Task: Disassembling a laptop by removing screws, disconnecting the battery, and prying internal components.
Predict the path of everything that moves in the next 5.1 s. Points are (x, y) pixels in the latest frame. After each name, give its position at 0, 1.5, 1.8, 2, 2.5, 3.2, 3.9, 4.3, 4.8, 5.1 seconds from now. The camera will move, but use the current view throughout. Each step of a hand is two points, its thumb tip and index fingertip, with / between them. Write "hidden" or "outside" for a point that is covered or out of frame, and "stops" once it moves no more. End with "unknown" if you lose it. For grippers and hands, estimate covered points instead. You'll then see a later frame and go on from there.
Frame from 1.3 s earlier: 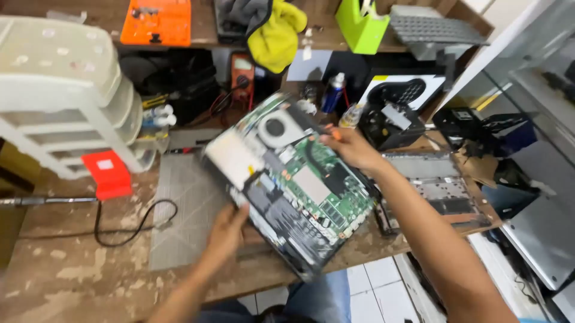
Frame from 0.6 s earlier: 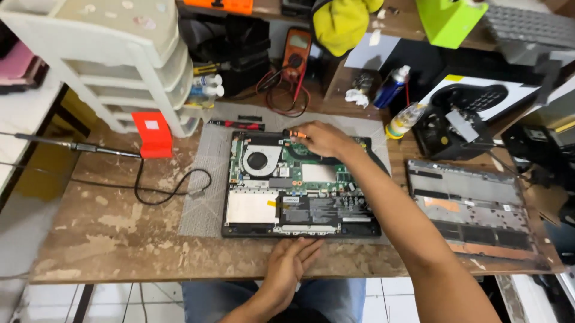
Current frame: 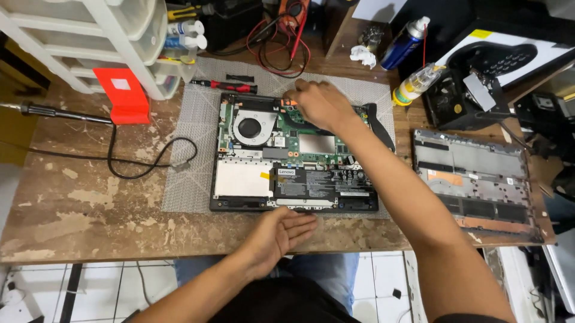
orange and black screwdriver: (290, 102) (388, 130) (413, 148) (426, 162) (424, 180) (409, 172) (402, 174) (404, 173) hidden hidden
left hand: (292, 211)/(303, 218) (325, 176)/(324, 165) (327, 178)/(324, 167) (325, 178)/(326, 167) (326, 174)/(327, 167) (360, 184)/(364, 176) (405, 171)/(424, 160) (419, 174)/(442, 160) (420, 182)/(414, 170) (430, 176)/(432, 166)
right hand: (300, 96)/(286, 98) (386, 134)/(372, 136) (404, 149)/(401, 142) (419, 163)/(439, 146) (408, 184)/(447, 165) (398, 176)/(433, 159) (392, 180)/(420, 163) (391, 182)/(414, 167) (387, 187)/(405, 172) (389, 177)/(415, 161)

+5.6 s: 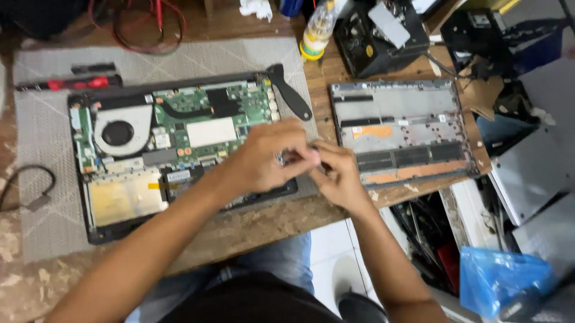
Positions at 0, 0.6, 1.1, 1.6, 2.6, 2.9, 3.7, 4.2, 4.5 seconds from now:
orange and black screwdriver: hidden (307, 145) (303, 148) (312, 140) (327, 129) (278, 134) (157, 158) (160, 152) (156, 149)
left hand: (315, 163)/(307, 163) (320, 153)/(314, 142) (321, 157)/(321, 139) (315, 156)/(324, 143) (280, 150)/(283, 142) (233, 166)/(237, 171) (128, 172)/(144, 168) (119, 194)/(128, 159) (135, 192)/(138, 154)
right hand: (298, 164)/(296, 167) (293, 164)/(293, 149) (297, 159)/(301, 147) (300, 157)/(294, 159) (320, 137)/(326, 127) (271, 143)/(283, 126) (152, 172)/(165, 120) (165, 161)/(158, 118) (158, 159)/(149, 117)

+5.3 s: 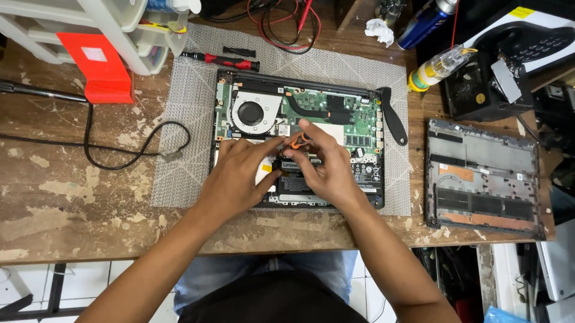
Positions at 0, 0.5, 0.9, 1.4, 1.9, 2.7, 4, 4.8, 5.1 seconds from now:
orange and black screwdriver: (298, 142) (290, 148) (296, 150) (300, 145) (300, 150) hidden (307, 132) (335, 134) (369, 158)
left hand: (273, 175)/(283, 140) (265, 156)/(286, 127) (297, 151)/(303, 126) (295, 149)/(310, 146) (300, 156)/(303, 147) (300, 156)/(303, 150) (281, 142)/(283, 94) (291, 145)/(305, 132) (314, 173)/(330, 145)
right hand: (290, 152)/(303, 118) (280, 157)/(287, 128) (282, 161)/(278, 134) (297, 155)/(309, 107) (281, 155)/(279, 151) (285, 157)/(278, 151) (298, 141)/(300, 135) (317, 143)/(326, 129) (356, 165)/(362, 148)

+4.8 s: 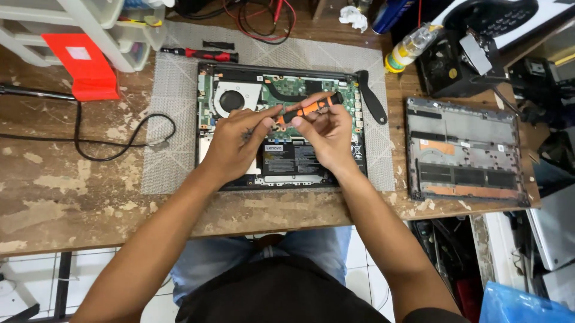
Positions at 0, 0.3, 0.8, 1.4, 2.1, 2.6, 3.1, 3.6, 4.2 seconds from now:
orange and black screwdriver: (308, 109) (341, 129) (281, 161) (272, 163) (271, 165) (263, 156) (277, 158) stops
left hand: (268, 123)/(280, 110) (288, 145)/(303, 119) (242, 108)/(254, 110) (249, 113)/(258, 117) (251, 115)/(259, 117) (257, 162)/(278, 147) (263, 163)/(272, 139) (272, 167)/(281, 145) (269, 164)/(280, 145)
right hand: (292, 119)/(300, 105) (330, 136)/(333, 120) (276, 169)/(287, 138) (269, 170)/(275, 143) (268, 173)/(272, 149) (255, 173)/(258, 151) (269, 170)/(275, 140) (265, 173)/(282, 143) (267, 173)/(278, 150)

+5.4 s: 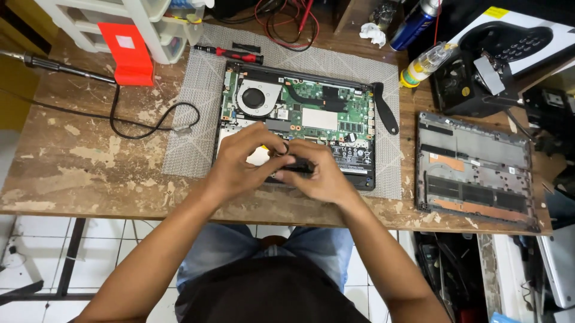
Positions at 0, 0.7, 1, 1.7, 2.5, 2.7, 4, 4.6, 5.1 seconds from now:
orange and black screwdriver: (286, 153) (287, 154) (289, 153) (279, 156) (282, 159) (283, 160) (282, 155) (330, 147) (384, 147)
left hand: (291, 157)/(286, 151) (297, 155)/(289, 150) (291, 160)/(298, 154) (294, 157)/(288, 151) (290, 157)/(296, 153) (295, 168)/(289, 153) (296, 161)/(289, 151) (292, 163)/(293, 158) (348, 151)/(356, 143)
right hand: (279, 174)/(277, 164) (272, 164)/(280, 158) (284, 165)/(282, 165) (269, 170)/(275, 154) (278, 167)/(276, 158) (282, 165)/(281, 158) (276, 165)/(275, 158) (314, 155)/(322, 144) (364, 151)/(375, 146)

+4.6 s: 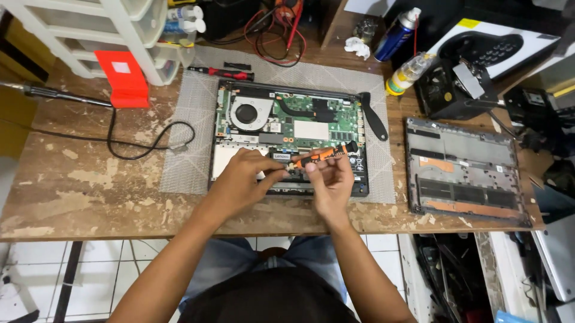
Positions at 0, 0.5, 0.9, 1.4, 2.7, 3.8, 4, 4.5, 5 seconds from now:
orange and black screwdriver: (322, 156) (374, 154) (373, 161) (379, 154) (396, 143) (313, 143) (317, 142) (342, 141) (305, 119)
left hand: (286, 174)/(287, 170) (339, 159)/(346, 151) (328, 162)/(337, 156) (315, 182)/(323, 155) (314, 182)/(323, 151) (281, 182)/(282, 150) (281, 180)/(283, 144) (271, 177)/(267, 128) (272, 182)/(266, 154)
right hand: (307, 165)/(314, 154) (355, 158)/(365, 152) (360, 172)/(412, 141) (366, 165)/(408, 137) (385, 152)/(416, 118) (319, 164)/(312, 142) (320, 161)/(314, 143) (344, 152)/(334, 144) (295, 130)/(294, 119)

